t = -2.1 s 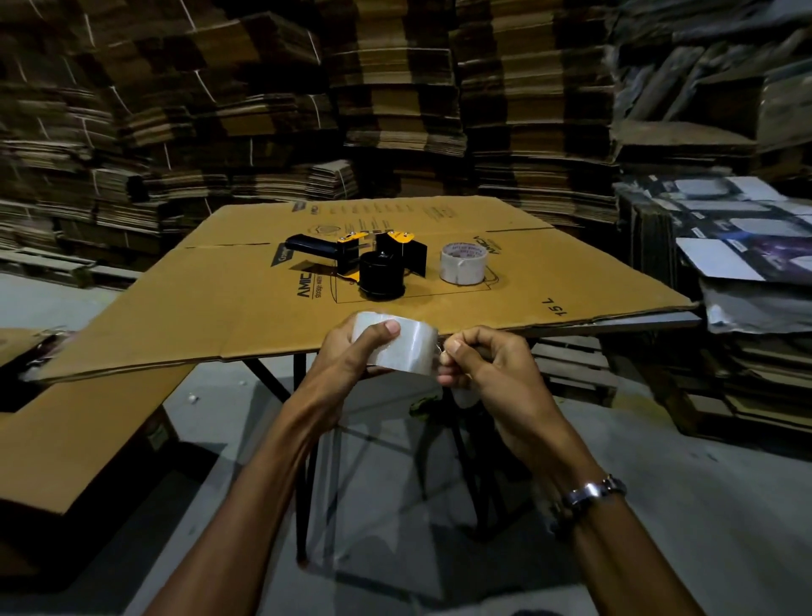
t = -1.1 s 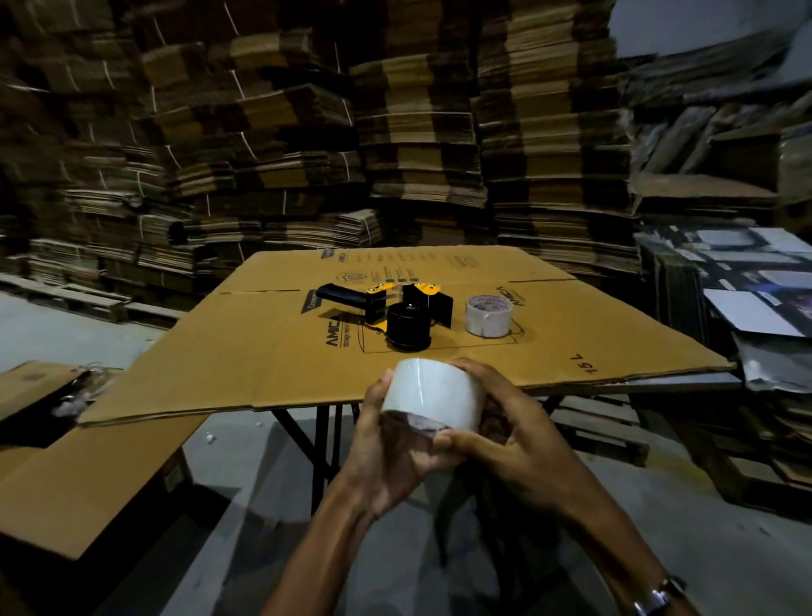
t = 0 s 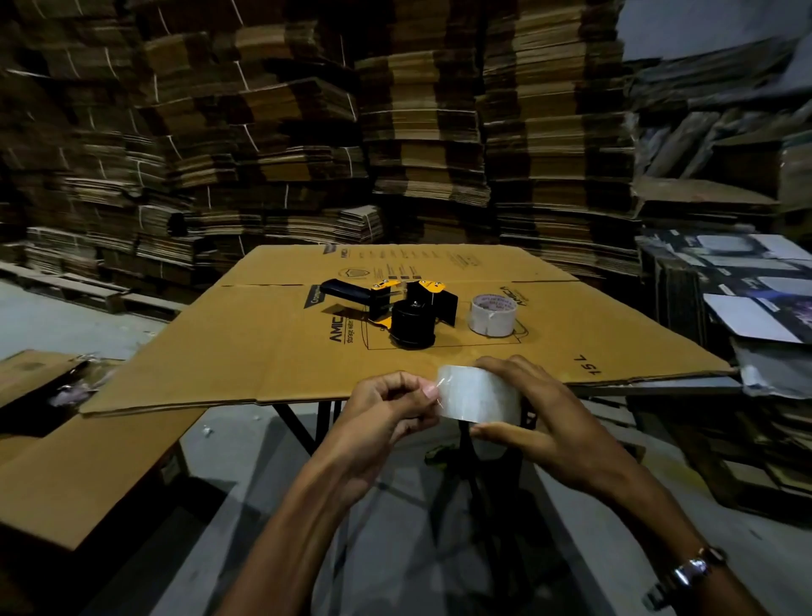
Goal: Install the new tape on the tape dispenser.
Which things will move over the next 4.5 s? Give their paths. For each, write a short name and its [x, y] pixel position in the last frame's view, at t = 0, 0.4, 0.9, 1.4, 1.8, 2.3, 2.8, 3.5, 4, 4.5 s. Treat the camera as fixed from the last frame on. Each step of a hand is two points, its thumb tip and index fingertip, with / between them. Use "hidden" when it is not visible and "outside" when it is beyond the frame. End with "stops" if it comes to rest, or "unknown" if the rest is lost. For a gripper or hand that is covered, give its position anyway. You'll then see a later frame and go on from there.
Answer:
full roll of clear tape: [478, 395] [472, 395] [481, 332] [469, 318] [445, 332] [443, 341] [444, 346] stops
black and yellow tape dispenser: [400, 307] [400, 307] [399, 306] [412, 318] [415, 325] stops
left hand: [437, 391]/[437, 397] [433, 393]/[432, 396] [425, 339]/[400, 307] [451, 368]/[424, 320] [435, 388]/[424, 324] [440, 384]/[432, 332] stops
right hand: [474, 426]/[469, 363] [473, 438]/[465, 371] [488, 340]/[483, 324] [460, 339]/[486, 299] [429, 365]/[454, 298] [428, 375]/[452, 305] [423, 381]/[451, 312] [428, 389]/[447, 312] stops

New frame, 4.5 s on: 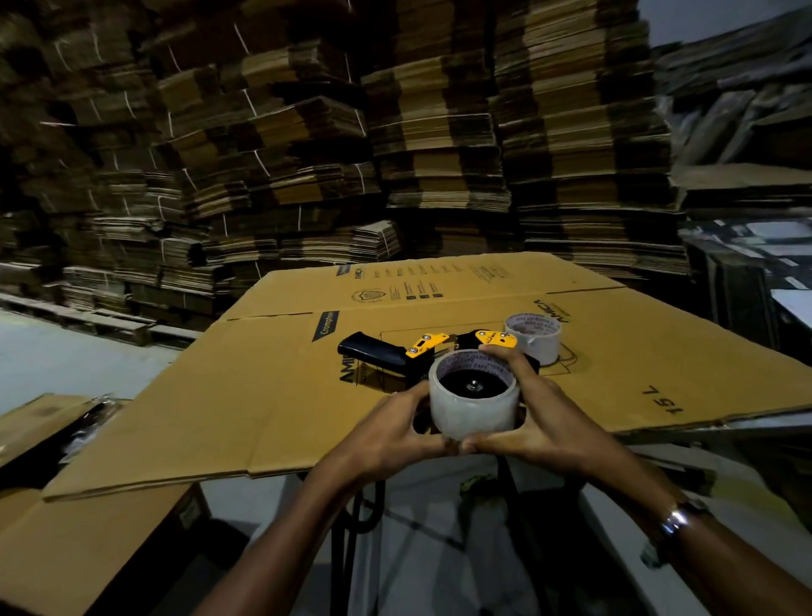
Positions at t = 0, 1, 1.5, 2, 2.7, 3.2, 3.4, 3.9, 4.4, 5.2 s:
full roll of clear tape: [473, 395] [474, 397] [476, 397] [473, 401] [469, 405] [469, 406] [469, 406] [469, 411] [480, 408] [490, 385]
black and yellow tape dispenser: [443, 359] [446, 359] [448, 355] [444, 357] [443, 359] [441, 359] [442, 359] [447, 360] [449, 362] [433, 389]
left hand: [468, 441]/[461, 375] [461, 445]/[463, 388] [427, 346]/[459, 381] [439, 359]/[455, 381] [432, 366]/[452, 390] [435, 368]/[454, 387] [436, 370]/[454, 389] [434, 377]/[455, 372] [440, 365]/[465, 366] [406, 392]/[387, 406]
right hand: [462, 452]/[472, 345] [460, 450]/[476, 345] [462, 452]/[477, 348] [459, 455]/[477, 348] [455, 461]/[471, 353] [457, 464]/[474, 355] [454, 465]/[473, 355] [458, 466]/[476, 363] [477, 453]/[482, 361] [491, 423]/[507, 362]

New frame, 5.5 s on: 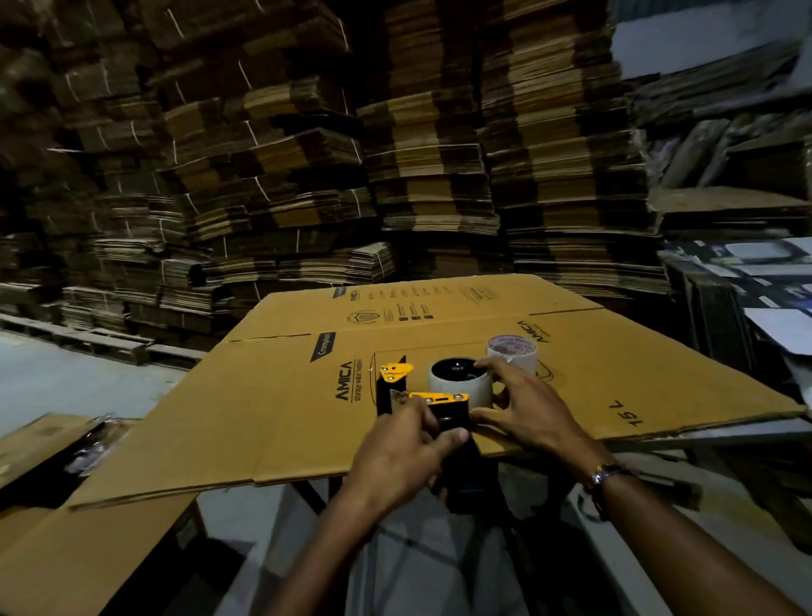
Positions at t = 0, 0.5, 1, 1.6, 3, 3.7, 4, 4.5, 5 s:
black and yellow tape dispenser: [434, 413] [471, 405] [458, 417] [470, 419] [479, 423] [476, 420] [476, 421] [476, 422] [481, 418]
left hand: [466, 429]/[440, 432] [465, 375]/[462, 380] [426, 378]/[437, 367] [450, 376]/[445, 378] [432, 378]/[443, 378] [469, 420]/[457, 375] [467, 420]/[454, 375] stops
right hand: [464, 415]/[472, 362] [483, 400]/[464, 351] [491, 448]/[458, 383] [476, 427]/[463, 397] [470, 392]/[480, 388] [472, 400]/[477, 395] [475, 409]/[476, 414] [482, 429]/[487, 446] [495, 442]/[501, 459]

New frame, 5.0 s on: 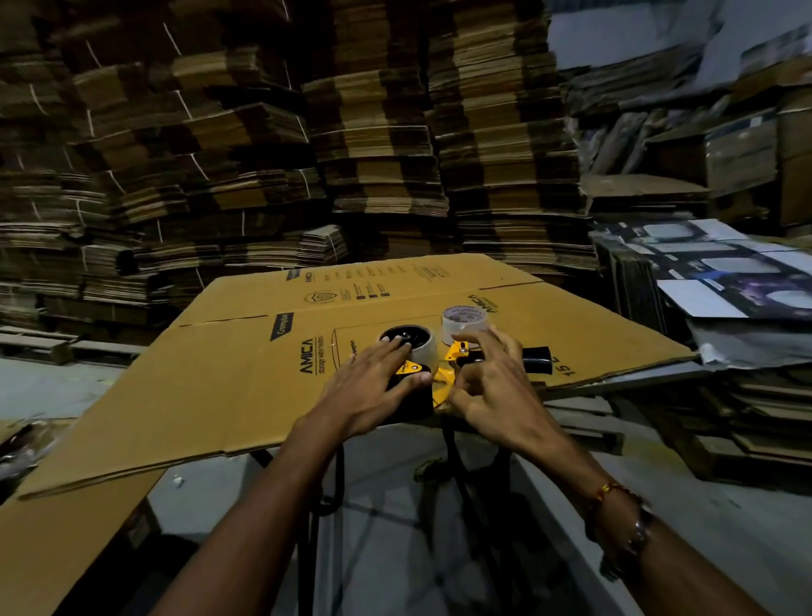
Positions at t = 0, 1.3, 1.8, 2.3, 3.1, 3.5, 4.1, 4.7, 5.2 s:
black and yellow tape dispenser: [440, 377] [445, 362] [448, 365] [448, 365] [442, 364] stops
left hand: [426, 374]/[409, 340] [429, 362]/[412, 328] [458, 429]/[444, 418] [446, 425]/[442, 428] [379, 414]/[379, 425] [362, 394]/[360, 400] [365, 383]/[364, 386] [361, 381]/[359, 386] [371, 382]/[367, 387]
right hand: [453, 395]/[459, 409] [471, 404]/[490, 418] [461, 409]/[473, 421] [442, 399]/[451, 416] [489, 369]/[471, 324] [487, 367]/[466, 331] [471, 328]/[465, 311] [428, 338]/[384, 314] [423, 338]/[397, 318]

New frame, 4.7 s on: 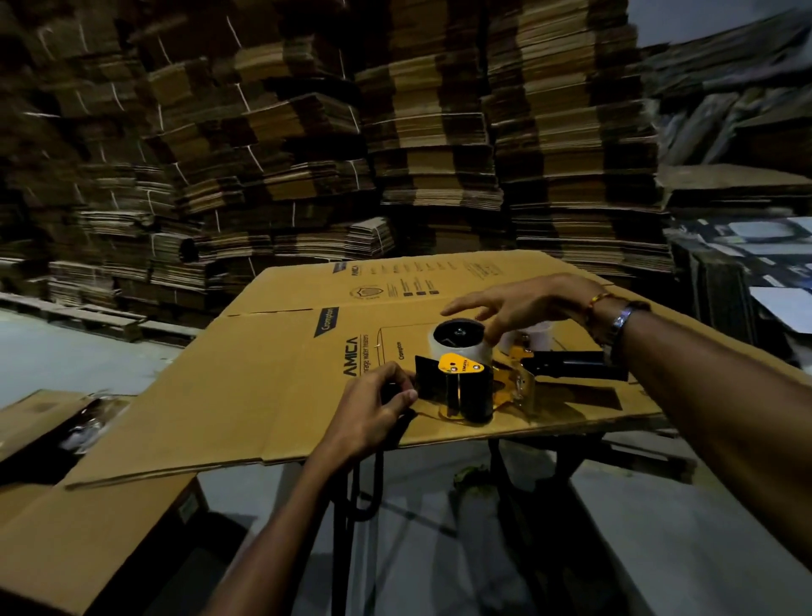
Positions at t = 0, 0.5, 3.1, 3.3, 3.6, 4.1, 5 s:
full roll of clear tape: [459, 342] [459, 344] [465, 346] [465, 346] [465, 346] [465, 346] [470, 328]
right hand: [487, 346]/[437, 316] [480, 345]/[450, 321] [516, 380]/[504, 368] [503, 373]/[500, 351] [500, 369]/[495, 363] [508, 382]/[494, 336] [526, 388]/[516, 384]

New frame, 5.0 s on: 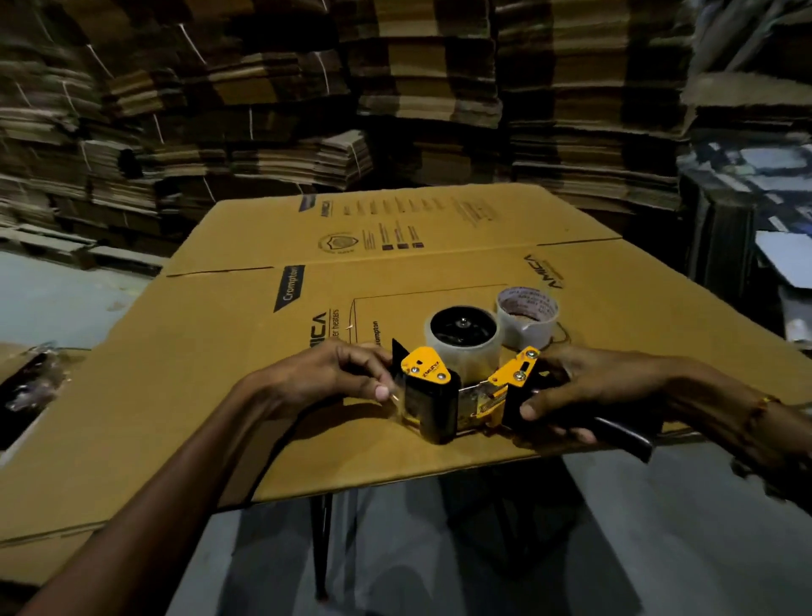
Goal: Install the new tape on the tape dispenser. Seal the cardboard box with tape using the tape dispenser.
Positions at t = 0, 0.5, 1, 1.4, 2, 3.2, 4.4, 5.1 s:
full roll of clear tape: [463, 340] [512, 265] [538, 273] [504, 264] [488, 343] [464, 424] [475, 434] [479, 432]
black and yellow tape dispenser: [488, 389] [525, 329] [546, 347] [508, 368] [466, 424] [457, 477] stops
left hand: [383, 399]/[393, 395] [379, 337]/[399, 339] [399, 392]/[417, 412] [415, 365]/[435, 371] [403, 403]/[433, 383] [410, 407]/[442, 397] [434, 411]/[445, 351] [440, 398]/[461, 353]
right hand: [528, 420]/[515, 408] [572, 347]/[567, 362] [600, 366]/[592, 376] [547, 403]/[541, 354] [502, 490]/[538, 395] [440, 520]/[515, 466] [455, 569]/[513, 490] [454, 561]/[510, 490]

